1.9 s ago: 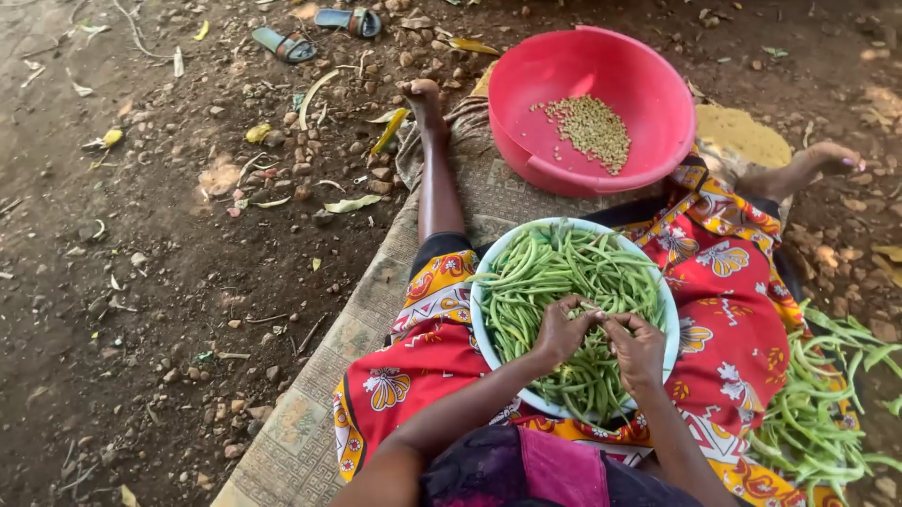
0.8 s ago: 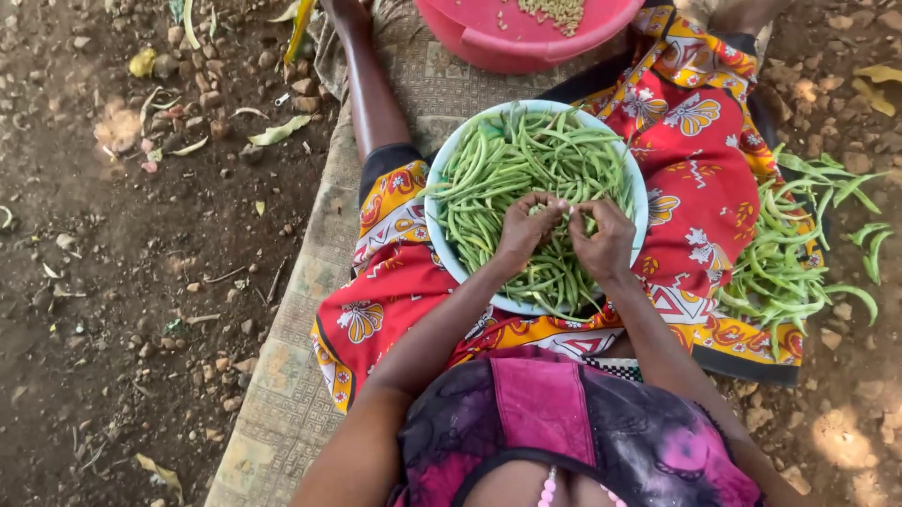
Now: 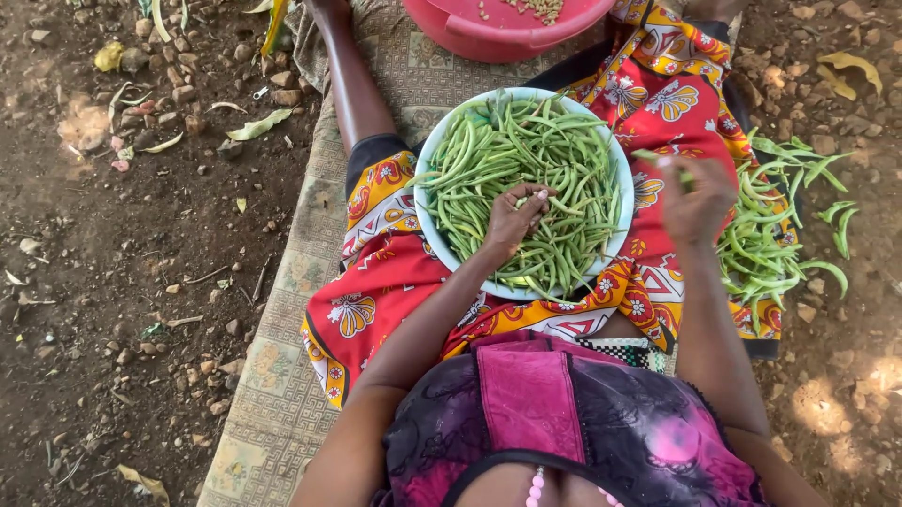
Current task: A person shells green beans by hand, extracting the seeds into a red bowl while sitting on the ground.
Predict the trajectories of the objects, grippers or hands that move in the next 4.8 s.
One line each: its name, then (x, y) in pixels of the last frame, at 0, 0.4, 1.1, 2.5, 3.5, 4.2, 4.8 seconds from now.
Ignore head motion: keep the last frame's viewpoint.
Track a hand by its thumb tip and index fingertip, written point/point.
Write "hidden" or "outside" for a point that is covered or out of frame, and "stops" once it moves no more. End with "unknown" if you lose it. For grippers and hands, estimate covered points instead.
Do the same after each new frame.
light blue basin of green beans: (524, 193) (524, 193) (524, 193) (526, 203) (532, 212) (527, 205) (532, 192)
green bean pod: (662, 162) (708, 195) stops
left hand: (544, 195)/(552, 191) (527, 172)/(547, 174) (549, 192)/(564, 173) (439, 199)/(419, 208) (414, 194)/(421, 205) (417, 195)/(401, 186) (485, 193)/(487, 189)
right hand: (667, 162)/(668, 159) (595, 179)/(574, 168) (574, 186)/(557, 182) (628, 156)/(622, 168) (648, 164)/(630, 163) (622, 166)/(628, 154) (514, 199)/(505, 183)

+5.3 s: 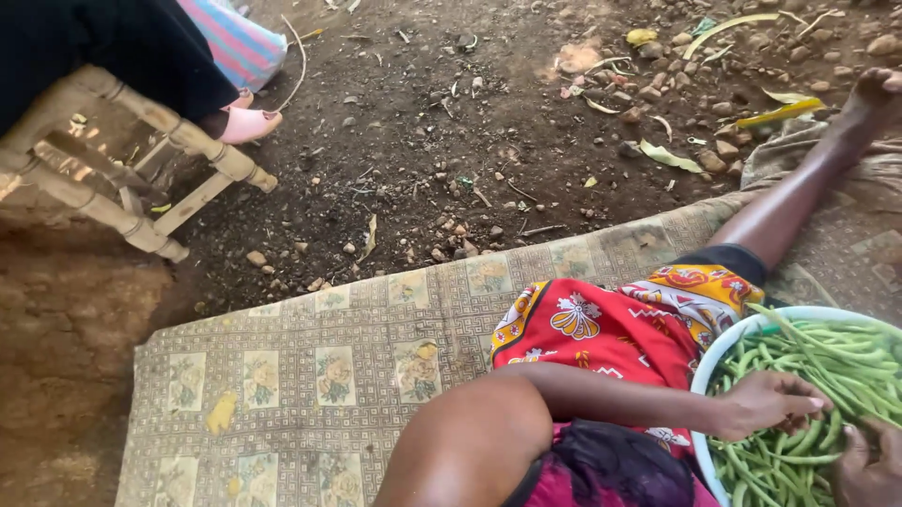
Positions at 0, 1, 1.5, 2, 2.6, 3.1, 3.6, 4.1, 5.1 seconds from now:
left hand: (816, 406)/(824, 408) outside outside outside outside outside outside outside outside
right hand: (852, 429)/(864, 420) outside outside outside outside outside outside outside outside

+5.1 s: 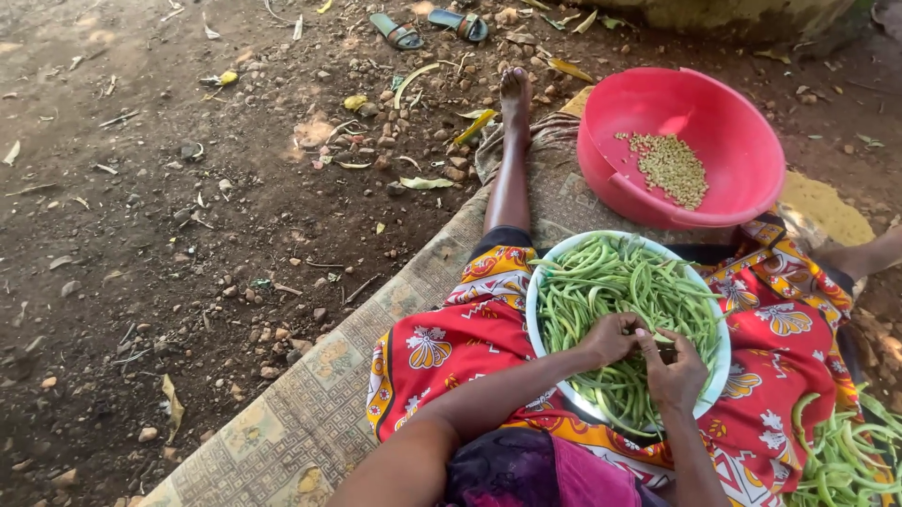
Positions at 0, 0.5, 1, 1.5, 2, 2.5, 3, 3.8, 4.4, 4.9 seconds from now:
green bean pod: (648, 335) (655, 336) (648, 333) (647, 335) (652, 327) (653, 329) (643, 325) (643, 333) (901, 405) hidden
left hand: (645, 331)/(643, 334) (654, 325)/(641, 337) (642, 330)/(642, 330) (645, 331)/(639, 332) (643, 335)/(645, 329) (635, 321)/(641, 324) (637, 317)/(631, 324) (640, 326)/(635, 329) (625, 306)/(634, 309) (622, 292)/(624, 317)
right hand: (643, 332)/(658, 329) (652, 335)/(652, 337) (658, 334)/(659, 332) (661, 338)/(658, 330) (661, 328)/(663, 330) (662, 322)/(664, 323) (654, 328)/(646, 328) (651, 332)/(649, 333) (900, 421)/outside (624, 287)/(637, 284)

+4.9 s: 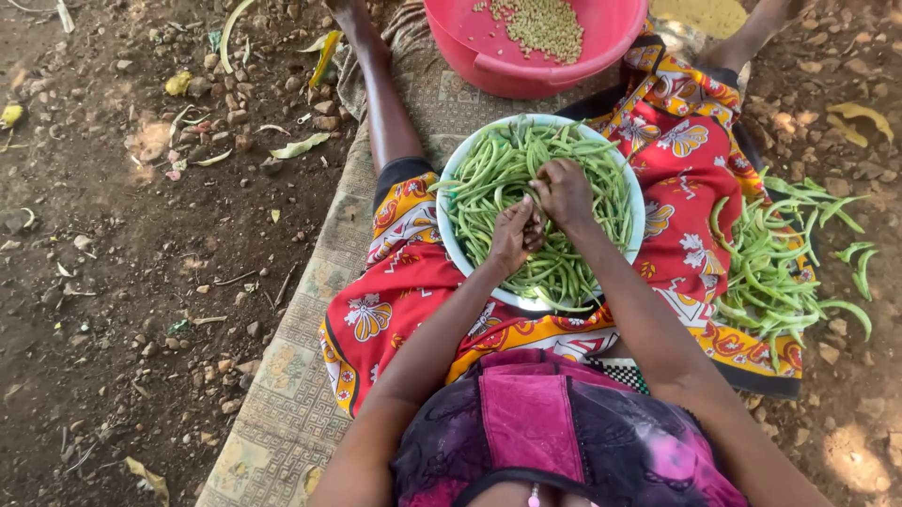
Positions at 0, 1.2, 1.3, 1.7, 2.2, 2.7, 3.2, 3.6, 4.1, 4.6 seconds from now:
green bean pod: (536, 187) (549, 216) (548, 216) (549, 223) (549, 221) (551, 214) (546, 220) (554, 219) stops
left hand: (524, 195)/(535, 220) (542, 208)/(546, 214) (543, 208)/(545, 215) (545, 208)/(544, 219) (545, 208)/(548, 219) (556, 216)/(552, 222) (552, 218)/(551, 223) (561, 222)/(556, 229) (555, 216)/(557, 225) (551, 212)/(557, 224)
right hand: (530, 184)/(541, 176) (557, 220)/(552, 226) (557, 221)/(550, 224) (551, 228)/(548, 226) (557, 227)/(552, 229) (562, 225)/(555, 224) (554, 217)/(553, 210) (564, 213)/(554, 220) (571, 216)/(567, 220) (568, 211)/(562, 221)

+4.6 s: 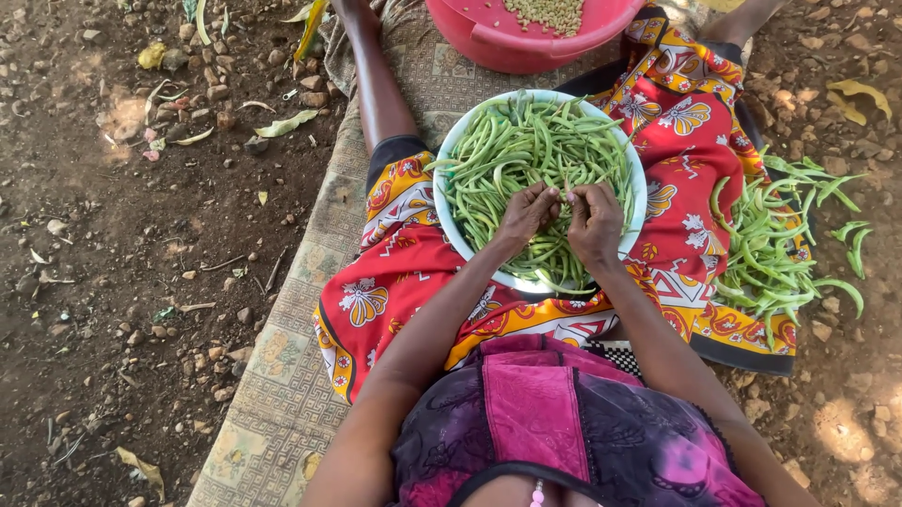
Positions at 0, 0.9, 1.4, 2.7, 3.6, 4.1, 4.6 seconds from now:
right hand: (576, 187)/(568, 197) (582, 184)/(570, 185) (572, 191)/(561, 201) (571, 192)/(571, 195) (569, 191)/(562, 188) (567, 198)/(567, 202) (561, 198)/(568, 194)

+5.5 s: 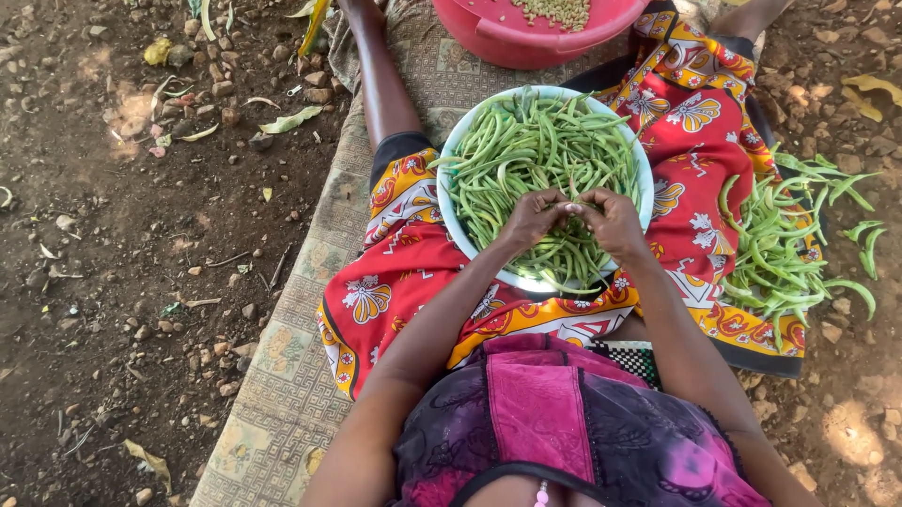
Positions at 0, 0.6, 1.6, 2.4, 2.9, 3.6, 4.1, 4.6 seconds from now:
green bean pod: hidden hidden (603, 123) (577, 196) (569, 201) stops
left hand: (571, 200)/(576, 208) (562, 191)/(572, 190) (567, 194)/(572, 196) (554, 185)/(556, 185) (564, 191)/(563, 192) (557, 185)/(559, 195) (560, 183)/(554, 194) (555, 180)/(549, 194)
right hand: (574, 209)/(573, 208) (725, 185)/(756, 141) (589, 131)/(589, 124) (583, 208)/(589, 204) (573, 209)/(576, 205) (567, 203)/(563, 216) (571, 203)/(569, 196) (571, 209)/(569, 201)

